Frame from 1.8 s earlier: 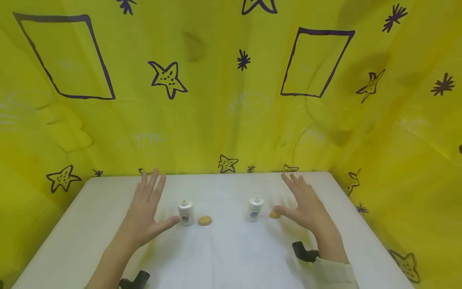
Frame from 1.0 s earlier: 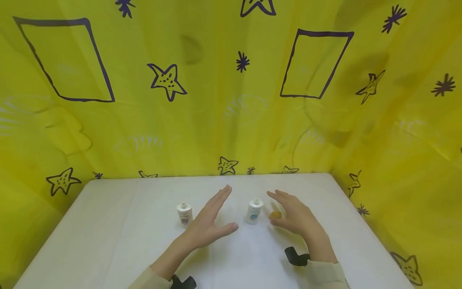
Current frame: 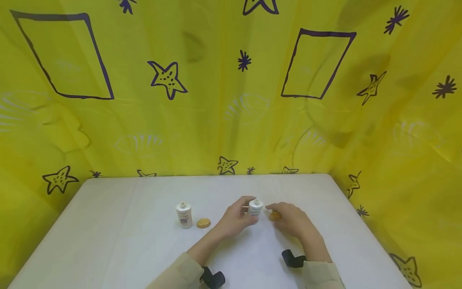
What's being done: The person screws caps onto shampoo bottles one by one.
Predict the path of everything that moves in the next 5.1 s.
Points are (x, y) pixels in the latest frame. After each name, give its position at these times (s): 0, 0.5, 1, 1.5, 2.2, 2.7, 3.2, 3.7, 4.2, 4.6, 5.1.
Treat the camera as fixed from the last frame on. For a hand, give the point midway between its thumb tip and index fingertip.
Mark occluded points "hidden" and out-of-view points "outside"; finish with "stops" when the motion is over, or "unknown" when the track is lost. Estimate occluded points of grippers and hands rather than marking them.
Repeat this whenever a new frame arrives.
white shampoo bottle with teal label: (255, 210) (252, 215) (240, 222) (237, 224) (237, 224) (235, 221) (236, 224) (235, 220) (236, 222) (236, 221) (238, 235)
yellow bottle cap: (274, 216) (272, 206) (255, 204) (246, 210) (247, 214) (244, 209) (245, 214) (244, 210) (243, 212) (245, 211) (248, 221)
left hand: (261, 209) (259, 212) (247, 217) (247, 219) (247, 220) (244, 218) (246, 220) (245, 218) (245, 219) (245, 218) (249, 227)
right hand: (274, 216) (273, 206) (260, 206) (252, 216) (253, 220) (252, 214) (251, 220) (252, 216) (251, 218) (253, 218) (252, 225)

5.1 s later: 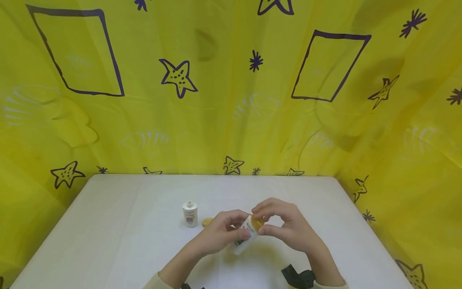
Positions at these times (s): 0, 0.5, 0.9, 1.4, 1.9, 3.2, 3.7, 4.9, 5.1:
white shampoo bottle with teal label: (246, 236) (248, 224) (245, 223) (246, 216) (265, 215) stops
yellow bottle cap: (257, 222) (255, 217) (254, 213) (249, 204) (267, 202) (271, 202) stops
left hand: (257, 229) (257, 225) (254, 223) (253, 212) (270, 207) (245, 200) (195, 189) (195, 214) (197, 213)
right hand: (260, 227) (259, 216) (253, 215) (256, 210) (270, 209) (279, 198) (242, 208) (209, 226) (210, 226)

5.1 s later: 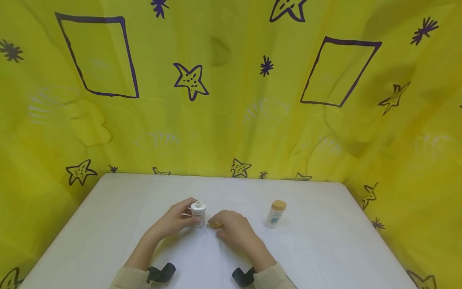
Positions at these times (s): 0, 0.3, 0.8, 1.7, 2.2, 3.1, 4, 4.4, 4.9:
white shampoo bottle with purple label: (199, 215) (202, 214) (208, 209) (215, 215) stops
yellow bottle cap: (215, 225) (218, 218) (229, 202) (225, 206) (226, 209) (226, 210) (225, 207) (226, 211) (223, 206)
left hand: (204, 214) (207, 213) (214, 209) (222, 215) stops
right hand: (217, 228) (221, 218) (233, 202) (231, 211) stops

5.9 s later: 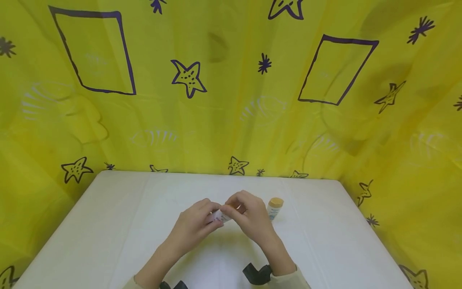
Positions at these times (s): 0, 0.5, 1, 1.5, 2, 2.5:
white shampoo bottle with purple label: (219, 217) (217, 212) (207, 205) (206, 209) stops
yellow bottle cap: (225, 210) (226, 205) (213, 194) (206, 195) (209, 200) (209, 199)
left hand: (226, 219) (223, 214) (214, 203) (210, 202) (211, 204) (186, 197)
right hand: (227, 209) (226, 205) (222, 201) (216, 209) (221, 206) (282, 197)

